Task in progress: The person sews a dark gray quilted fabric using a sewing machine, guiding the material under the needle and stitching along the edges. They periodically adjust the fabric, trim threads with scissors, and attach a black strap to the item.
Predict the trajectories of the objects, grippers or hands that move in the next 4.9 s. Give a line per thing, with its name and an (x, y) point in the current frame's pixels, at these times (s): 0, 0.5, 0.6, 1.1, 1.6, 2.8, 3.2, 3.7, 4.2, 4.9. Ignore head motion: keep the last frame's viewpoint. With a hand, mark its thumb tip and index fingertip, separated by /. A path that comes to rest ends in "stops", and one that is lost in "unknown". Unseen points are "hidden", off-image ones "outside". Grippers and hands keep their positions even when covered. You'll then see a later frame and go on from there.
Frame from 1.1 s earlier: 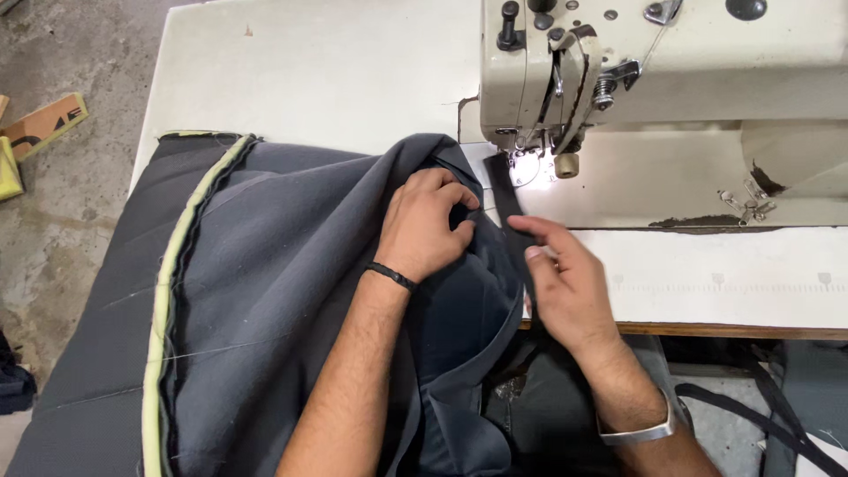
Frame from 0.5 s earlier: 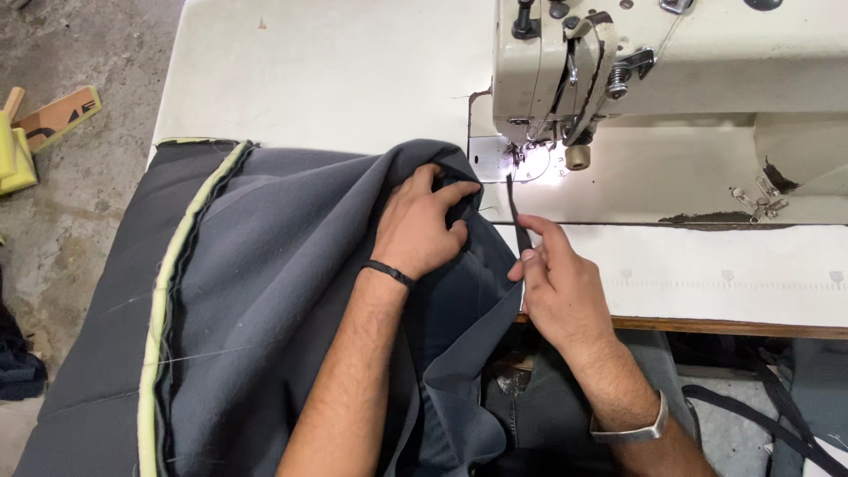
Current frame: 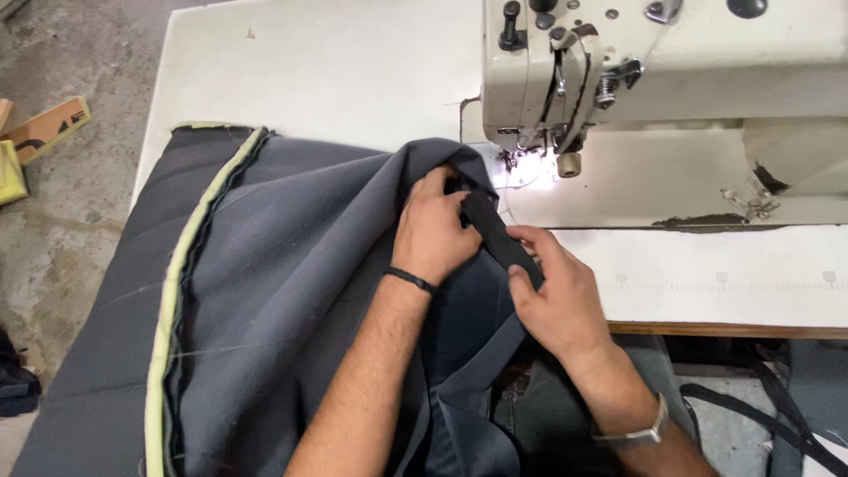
dark gray quilted fabric with yellow foam edge: (289, 302) (278, 302) (279, 300) (269, 311) (281, 305) (281, 302) (285, 296) (309, 265) (313, 244) (318, 285)
black strap: (504, 241) (513, 238) (504, 216) (478, 195) (514, 211) hidden hidden (531, 305) (542, 302) hidden
left hand: (477, 220)/(480, 188) (462, 226)/(466, 183) (463, 225)/(469, 174) (449, 217)/(449, 164) (448, 216)/(472, 185) (467, 197)/(475, 181) (462, 190)/(465, 179) (485, 161)/(482, 150) (481, 139)/(486, 113) (492, 196)/(504, 168)
right hand: (512, 265)/(512, 222) (522, 263)/(525, 235) (501, 240)/(518, 216) (473, 208)/(488, 200) (514, 225)/(528, 220) (480, 238)/(473, 220) (480, 235)/(474, 214) (504, 208)/(498, 187) (518, 195)/(509, 169) (538, 241)/(529, 205)

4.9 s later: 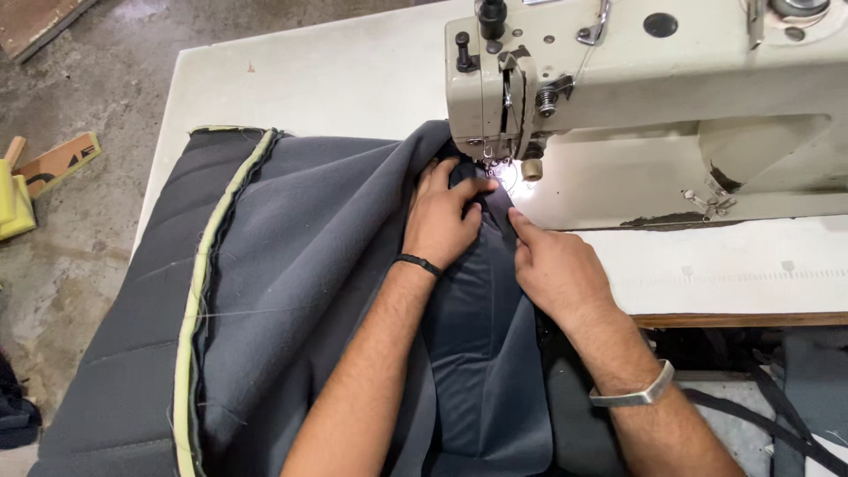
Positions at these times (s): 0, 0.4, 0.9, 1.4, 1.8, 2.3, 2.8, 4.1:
left hand: (478, 206)/(488, 180) (479, 204)/(485, 178) (472, 194)/(478, 169) (482, 178)/(480, 155) (486, 180)/(478, 155) (496, 208)/(487, 171) (494, 198)/(484, 167) (464, 186)/(471, 210)
right hand: (520, 246)/(512, 214) (504, 260)/(511, 217) (500, 245)/(502, 212) (504, 242)/(505, 207) (501, 241)/(505, 200) (515, 281)/(518, 226) (510, 267)/(513, 219) (510, 266)/(509, 226)

